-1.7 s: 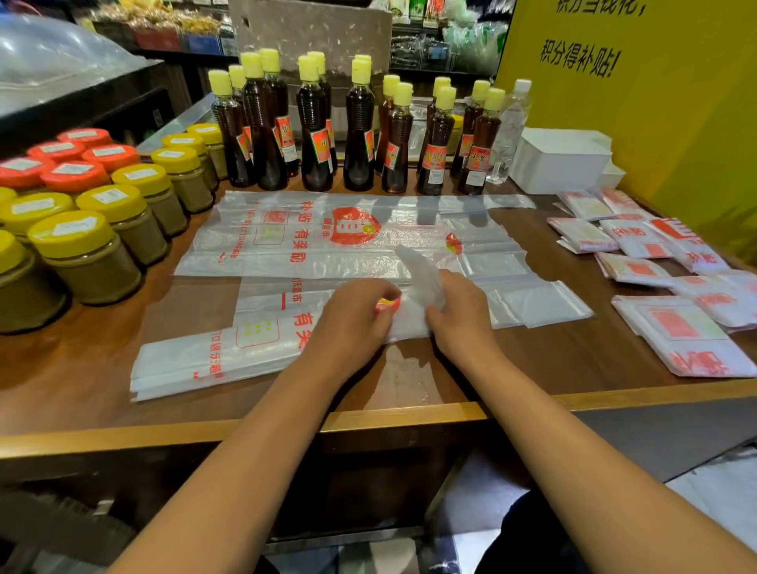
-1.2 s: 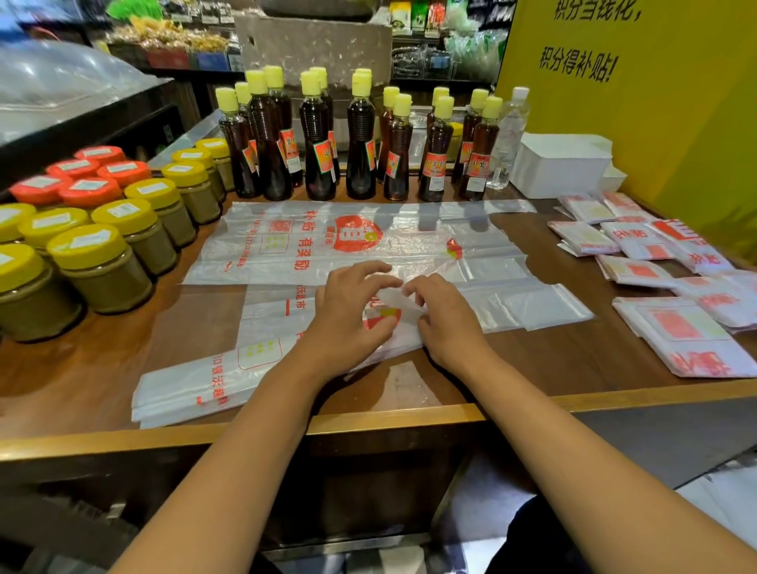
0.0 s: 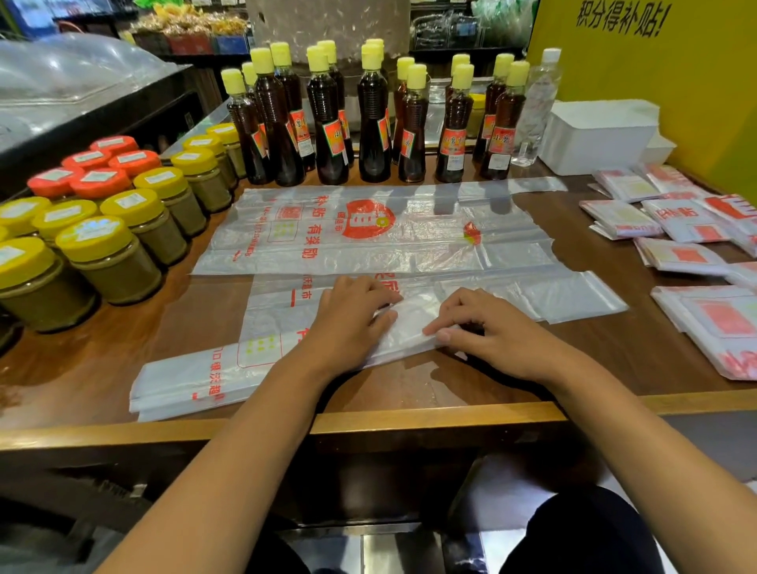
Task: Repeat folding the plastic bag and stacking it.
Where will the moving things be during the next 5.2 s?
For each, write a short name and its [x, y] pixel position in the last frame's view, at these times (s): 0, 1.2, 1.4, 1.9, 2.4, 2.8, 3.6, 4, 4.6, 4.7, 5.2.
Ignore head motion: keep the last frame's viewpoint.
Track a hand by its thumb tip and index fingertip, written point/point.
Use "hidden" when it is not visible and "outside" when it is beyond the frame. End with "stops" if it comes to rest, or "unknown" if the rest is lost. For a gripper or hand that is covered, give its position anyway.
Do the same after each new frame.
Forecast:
translucent plastic bag with red print: [325, 343] [330, 341] [326, 345] [336, 329] [385, 297] [384, 289] [399, 287] [399, 281] [390, 283] stops
left hand: [393, 306]/[403, 292] [392, 312]/[404, 281] [385, 339]/[395, 313] [376, 351]/[395, 331] [369, 325]/[404, 312] [369, 324]/[404, 314] [370, 340]/[398, 314] [383, 331]/[383, 323] [376, 304]/[359, 328] [376, 304]/[359, 325] [375, 310]/[380, 273]
right hand: [437, 334]/[422, 332] [446, 328]/[424, 296] [441, 331]/[425, 299] [423, 344]/[427, 318] [440, 378]/[407, 317] [422, 355]/[397, 340] [413, 350]/[399, 321] [424, 325]/[416, 326] [419, 297]/[427, 320] [418, 294]/[428, 315] [413, 307]/[395, 273]

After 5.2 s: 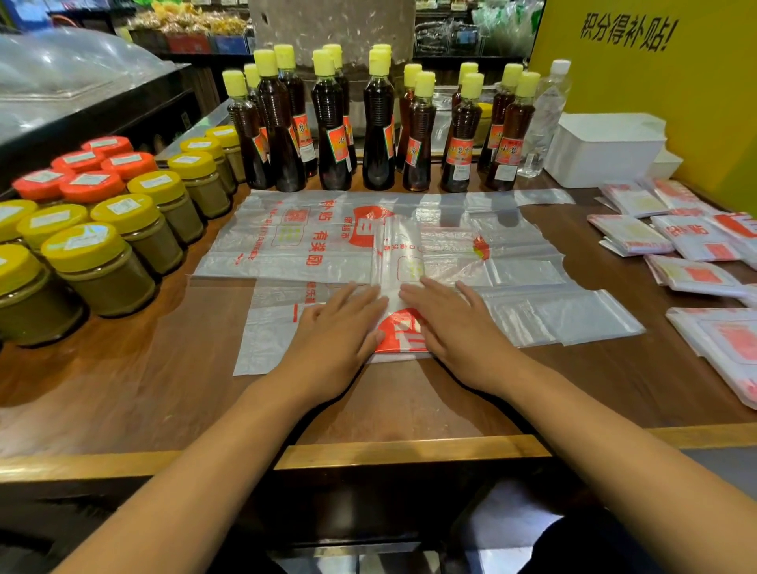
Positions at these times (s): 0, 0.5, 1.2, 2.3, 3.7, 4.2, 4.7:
translucent plastic bag with red print: [397, 303] [406, 304] [418, 308] [398, 296] [374, 315] [383, 318] [381, 305]
left hand: [382, 328]/[387, 288] [398, 351]/[390, 291] [399, 329]/[396, 304] [386, 316]/[370, 324] [386, 342]/[370, 287] [390, 353]/[377, 296] [369, 320]/[373, 318]
right hand: [422, 325]/[403, 288] [410, 354]/[409, 295] [432, 329]/[421, 318] [414, 298]/[422, 301] [384, 331]/[378, 287] [396, 344]/[391, 292] [406, 316]/[406, 316]

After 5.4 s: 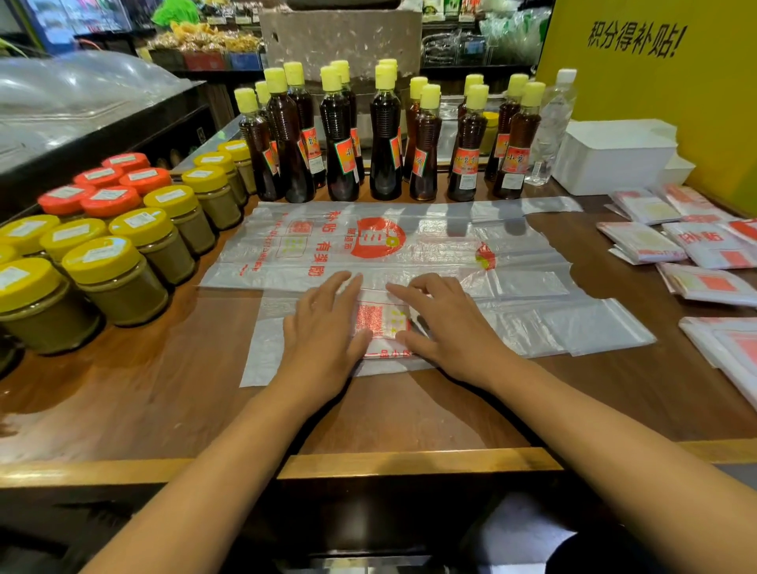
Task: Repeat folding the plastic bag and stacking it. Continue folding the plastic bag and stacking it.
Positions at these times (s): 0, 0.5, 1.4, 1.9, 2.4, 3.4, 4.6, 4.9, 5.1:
translucent plastic bag with red print: [383, 327] [379, 330] [364, 330] [505, 329] [632, 280] [638, 277] stops
translucent plastic bag with red print: [377, 246] [377, 246] [377, 246] [377, 246] [377, 246] [376, 248] [396, 312] [395, 323] [397, 323]
left hand: [367, 325]/[354, 271] [366, 332]/[367, 291] [362, 345]/[350, 298] [396, 329]/[395, 287] [527, 309]/[521, 274] [366, 295]/[355, 265] [336, 321]/[312, 334] [329, 325]/[306, 343] [321, 324]/[305, 339]
right hand: [397, 332]/[390, 281] [385, 327]/[387, 304] [374, 345]/[362, 295] [518, 332]/[489, 309] [615, 288]/[610, 271] [437, 289]/[449, 284] [518, 321]/[522, 330] [529, 319]/[527, 325] [526, 312]/[531, 318]

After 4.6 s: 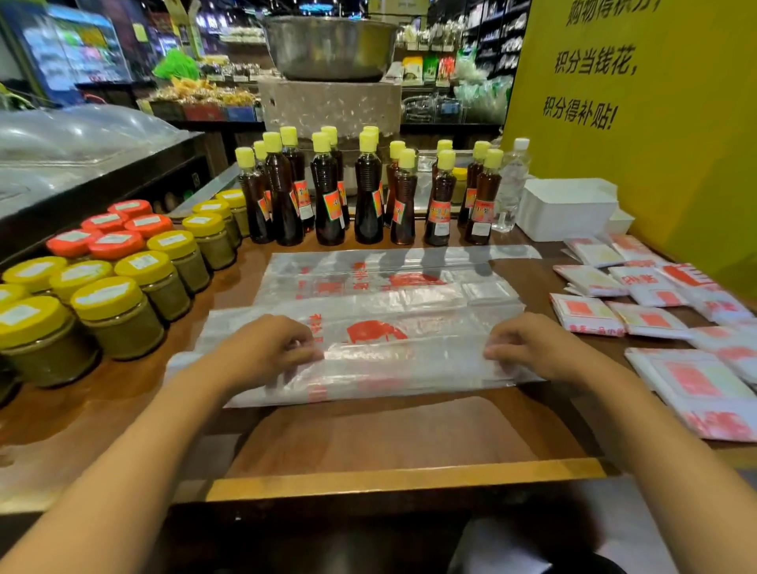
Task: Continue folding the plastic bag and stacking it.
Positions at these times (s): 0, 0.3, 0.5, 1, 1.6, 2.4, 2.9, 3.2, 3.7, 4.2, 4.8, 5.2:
translucent plastic bag with red print: [376, 346] [375, 356] [378, 356] [377, 354] [379, 351] [363, 348] [373, 377] [375, 378] [370, 381] [381, 378] [394, 376] [377, 376]
left hand: [322, 355]/[300, 366] [315, 359]/[294, 375] [308, 358]/[293, 371] [308, 363]/[308, 357] [370, 355]/[369, 331] [366, 364]/[362, 328] [347, 359]/[357, 342] [349, 345]/[349, 350] [342, 356]/[329, 325] [310, 355]/[303, 327] [237, 362]/[215, 331] [330, 356]/[320, 322]
right hand: [483, 353]/[486, 361] [492, 351]/[490, 356] [490, 345]/[495, 351] [432, 354]/[423, 335] [413, 369]/[406, 343] [396, 299]/[391, 299] [405, 354]/[395, 355] [394, 353]/[395, 361] [395, 362]/[379, 332] [334, 360]/[332, 332] [327, 368]/[335, 333] [352, 356]/[349, 334]

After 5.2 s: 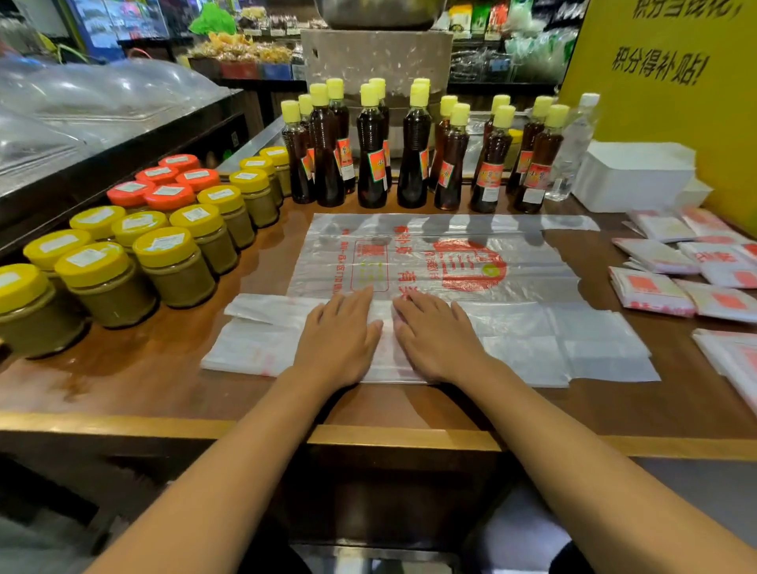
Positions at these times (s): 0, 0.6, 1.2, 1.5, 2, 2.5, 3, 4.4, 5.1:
translucent plastic bag with red print: [420, 341] [415, 338] [422, 348] [418, 355] [422, 359] [415, 357] [406, 360] [389, 352] [409, 371]
left hand: [377, 317]/[367, 283] [381, 325]/[354, 282] [361, 343]/[372, 326] [337, 346]/[367, 305] [285, 355]/[310, 319] [281, 365]/[304, 332] [245, 346]/[255, 321] [248, 332]/[240, 325] [222, 312]/[252, 298]
right hand: [399, 318]/[395, 296] [433, 320]/[445, 299] [463, 345]/[457, 332] [474, 367]/[447, 343] [483, 377]/[470, 368] [395, 366]/[391, 333] [399, 352]/[401, 333] [399, 342]/[396, 305] [411, 394]/[393, 379]

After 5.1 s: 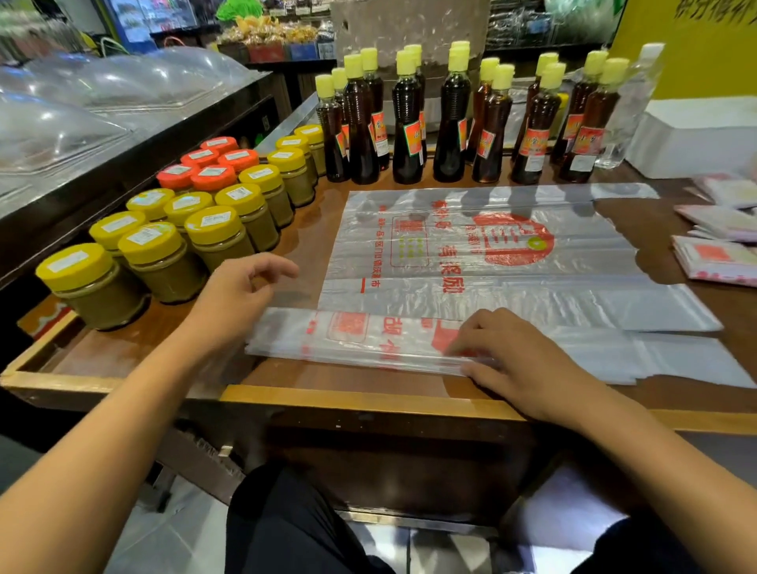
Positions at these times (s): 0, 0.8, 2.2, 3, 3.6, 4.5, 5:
translucent plastic bag with red print: [455, 343] [465, 359] [473, 335] [464, 335] [458, 342] stops
left hand: [270, 285]/[298, 271] [439, 327]/[435, 290] [466, 323]/[463, 285] [466, 327]/[455, 279] [592, 345]/[589, 301] [598, 354]/[577, 304] [600, 354]/[580, 291]
right hand: [458, 366]/[440, 351] [457, 354]/[451, 314] [477, 361]/[485, 360] [558, 350]/[545, 303] [596, 348]/[587, 302] [687, 335]/[686, 316] [696, 317]/[702, 316]

